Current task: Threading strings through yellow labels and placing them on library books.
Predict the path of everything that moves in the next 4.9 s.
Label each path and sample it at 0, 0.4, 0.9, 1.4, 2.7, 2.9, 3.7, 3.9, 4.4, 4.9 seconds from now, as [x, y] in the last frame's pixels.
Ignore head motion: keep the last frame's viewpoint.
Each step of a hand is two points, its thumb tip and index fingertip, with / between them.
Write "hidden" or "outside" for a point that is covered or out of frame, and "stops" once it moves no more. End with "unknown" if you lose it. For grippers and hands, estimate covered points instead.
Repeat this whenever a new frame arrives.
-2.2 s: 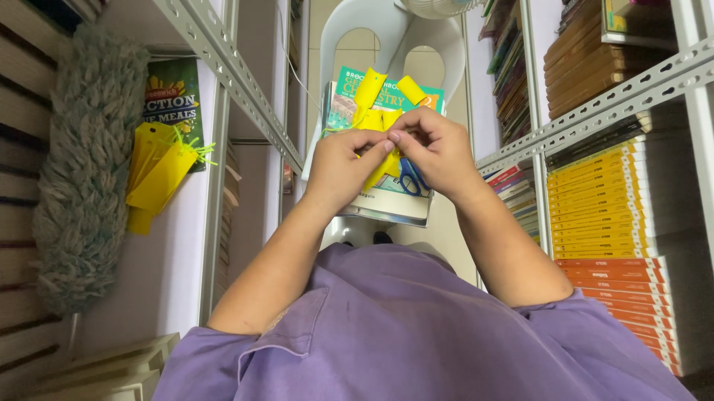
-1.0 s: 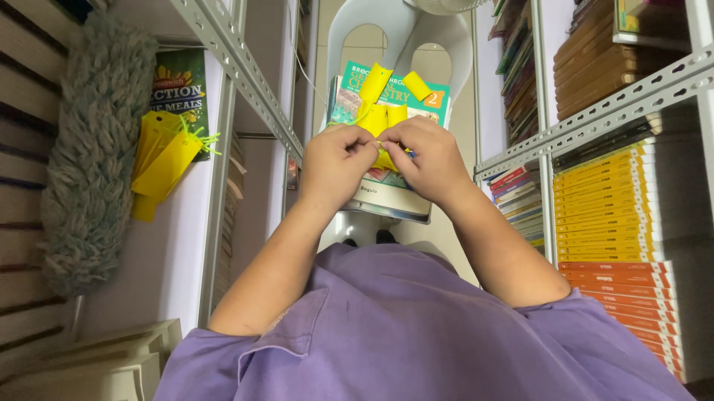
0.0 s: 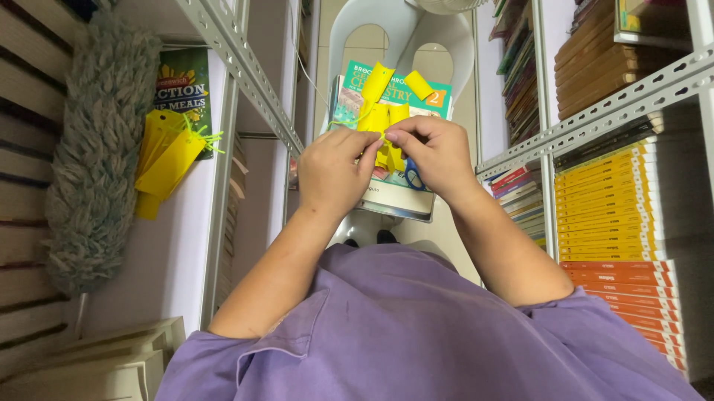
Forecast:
yellow paper label: [390, 158] [390, 154] [391, 153] [381, 157] [375, 187] [387, 177] [376, 182] [370, 188] [355, 159] [304, 162]
neon green string: [384, 137] [391, 128] [385, 133] [377, 135] [377, 156] [380, 153] [379, 150] [366, 147] [358, 133] [311, 132]
left hand: [378, 144]/[373, 141] [373, 143]/[370, 138] [367, 144]/[366, 144] [373, 141]/[379, 135] [372, 155]/[368, 155] [374, 152]/[368, 152] [366, 145]/[372, 142] [364, 147]/[372, 143] [342, 141]/[344, 141] [333, 148]/[337, 143]
right hand: [395, 136]/[390, 133] [410, 118]/[411, 122] [407, 125]/[414, 122] [386, 149]/[390, 140] [383, 158]/[376, 145] [385, 153]/[382, 143] [382, 145]/[382, 138] [375, 153]/[370, 140] [397, 124]/[396, 122] [344, 169]/[339, 120]

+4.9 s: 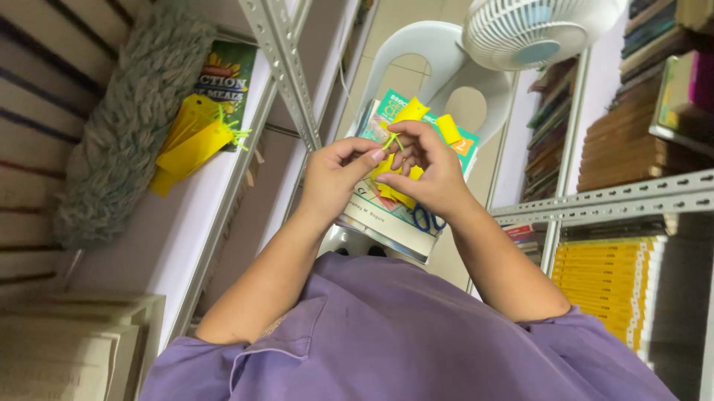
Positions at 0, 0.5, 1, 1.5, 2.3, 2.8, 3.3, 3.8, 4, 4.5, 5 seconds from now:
yellow paper label: [383, 167] [242, 160] [172, 127] [148, 118] [137, 112] [155, 144] stops
neon green string: [392, 140] [314, 148] [250, 108] [213, 131] stops
neon green string: hidden hidden hidden hidden hidden hidden hidden hidden hidden [364, 161] [401, 149]
left hand: [378, 155]/[382, 152] [309, 162]/[305, 152] [231, 150]/[218, 133] [241, 148]/[214, 125] [234, 148]/[207, 122] [228, 156]/[204, 128] [339, 177]/[340, 155] [342, 159]/[351, 136] [348, 164]/[355, 137] [360, 162]/[368, 144] [361, 174]/[366, 158]
right hand: [382, 178]/[391, 131] [315, 163]/[305, 136] [242, 114]/[243, 102] [236, 129]/[234, 103] [232, 133]/[222, 100] [318, 141]/[317, 96] [399, 178]/[405, 141] [397, 190]/[406, 154] [392, 188]/[400, 156] [371, 192]/[372, 170] [394, 170]/[394, 161]

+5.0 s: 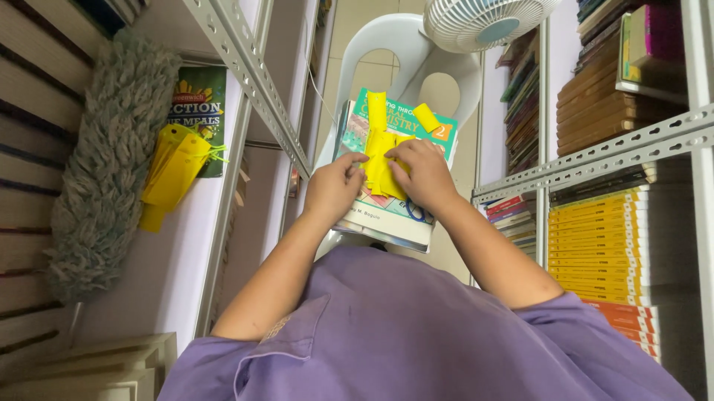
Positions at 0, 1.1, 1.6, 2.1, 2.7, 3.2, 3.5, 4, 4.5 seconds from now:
yellow paper label: [376, 154] [376, 154] [382, 163] [384, 164] [398, 170] [410, 171] [412, 181] [397, 192] [396, 186]
neon green string: [396, 145] [422, 162] [422, 168] [416, 169] [412, 174] [414, 168] [407, 166] [396, 162] [391, 158]
left hand: [362, 176]/[363, 159] [392, 186]/[396, 170] [372, 165]/[361, 144] [363, 157]/[360, 156] [374, 154]/[367, 154] [389, 166]/[381, 165] [405, 184]/[392, 169] [394, 160]/[388, 158] [380, 154]/[374, 151]
right hand: [393, 166]/[391, 157] [425, 157]/[418, 146] [428, 158]/[420, 148] [421, 159]/[415, 150] [413, 158]/[408, 146] [412, 152]/[421, 138] [417, 156]/[412, 145] [399, 163]/[401, 154] [402, 164]/[407, 149]

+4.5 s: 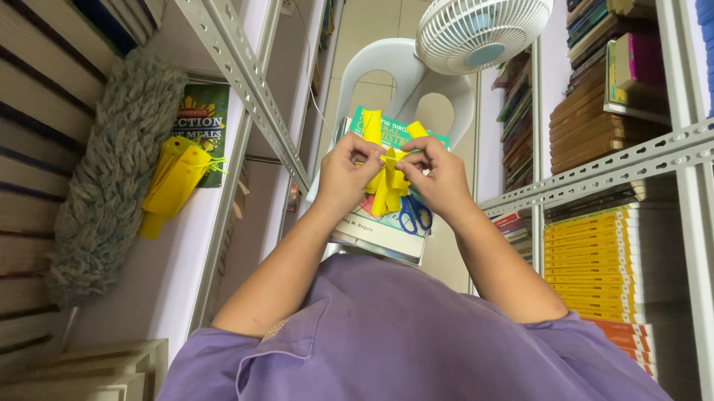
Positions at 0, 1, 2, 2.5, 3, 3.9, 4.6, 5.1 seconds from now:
yellow paper label: [389, 174] [386, 179] [385, 182] [392, 190] [391, 191] [389, 196] [396, 187] [394, 176]
left hand: [380, 154]/[374, 152] [363, 169]/[359, 166] [369, 156]/[380, 160] [390, 171]/[393, 166] [384, 170]/[382, 172] [382, 167]/[382, 163] [385, 170]/[389, 169] [376, 163]/[378, 162]
right hand: [401, 165]/[406, 150] [413, 163]/[412, 158] [397, 178]/[398, 170] [401, 162]/[397, 159] [396, 171]/[396, 155] [391, 170]/[389, 161] [401, 163]/[399, 159] [424, 150]/[419, 148]

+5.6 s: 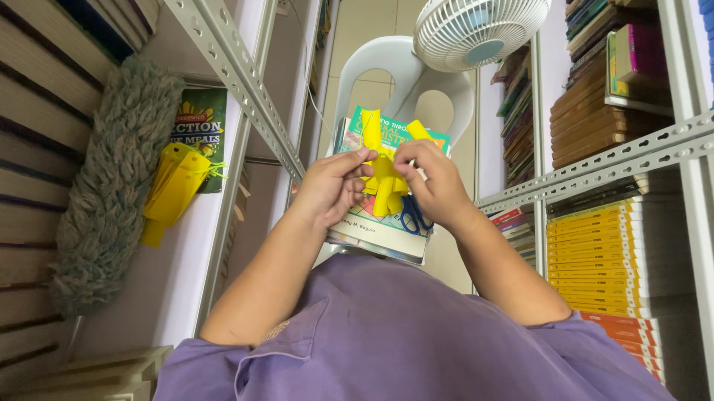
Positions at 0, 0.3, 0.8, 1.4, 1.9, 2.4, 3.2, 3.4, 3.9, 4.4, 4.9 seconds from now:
yellow paper label: [384, 184] [380, 196] [387, 196] [382, 198] [379, 199] [377, 194] [384, 190] [396, 182] [391, 180] [287, 188] [187, 168]
neon green string: [385, 155] [379, 170] [389, 168] [388, 169] [386, 171] [385, 169] [385, 166] [390, 161] [387, 162] [301, 163] [216, 138]
left hand: [361, 152]/[372, 157] [368, 161]/[377, 165] [393, 181]/[396, 173] [382, 175]/[380, 177] [382, 175]/[378, 171] [379, 171]/[383, 172] [379, 168]/[386, 171] [379, 171]/[382, 171] [377, 180]/[377, 178] [325, 186]/[288, 153] [250, 186]/[220, 172]
right hand: [401, 168]/[402, 163] [390, 185]/[389, 181] [397, 162]/[392, 158] [390, 175]/[397, 163] [392, 171]/[395, 165] [391, 172]/[394, 167] [391, 168]/[392, 163] [404, 155]/[399, 153] [407, 147]/[403, 146] [338, 158]/[332, 147] [236, 147]/[234, 128]

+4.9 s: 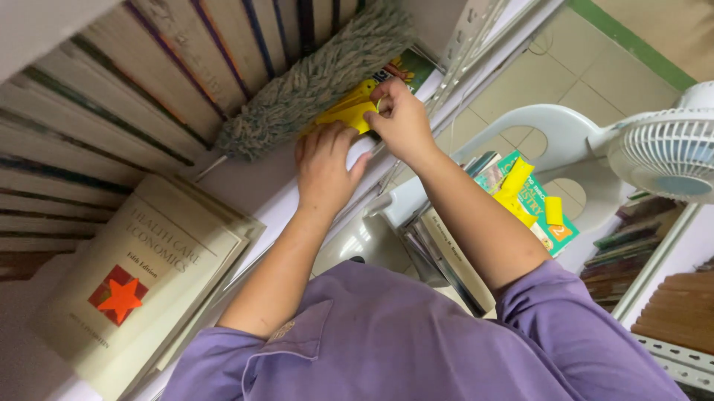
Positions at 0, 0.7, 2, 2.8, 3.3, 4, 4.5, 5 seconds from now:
yellow paper label: [348, 118] [360, 127] stops
neon green string: [379, 105] [405, 86] stops
neon green string: hidden hidden hidden [473, 189] [482, 180] [500, 210] [486, 222] [538, 216]
left hand: [368, 158]/[353, 133] [402, 179]/[408, 155] [464, 221]/[474, 184] [459, 204]/[458, 199] [461, 196]/[457, 190] [494, 203]/[504, 211] [478, 199]/[478, 206] [494, 198]/[494, 166]
right hand: [368, 116]/[376, 99] [470, 168]/[479, 162] [492, 253]/[509, 250] [527, 238]/[532, 234] [530, 244]/[537, 238] [487, 228]/[496, 217] [491, 230]/[493, 225] [541, 227]/[544, 222]

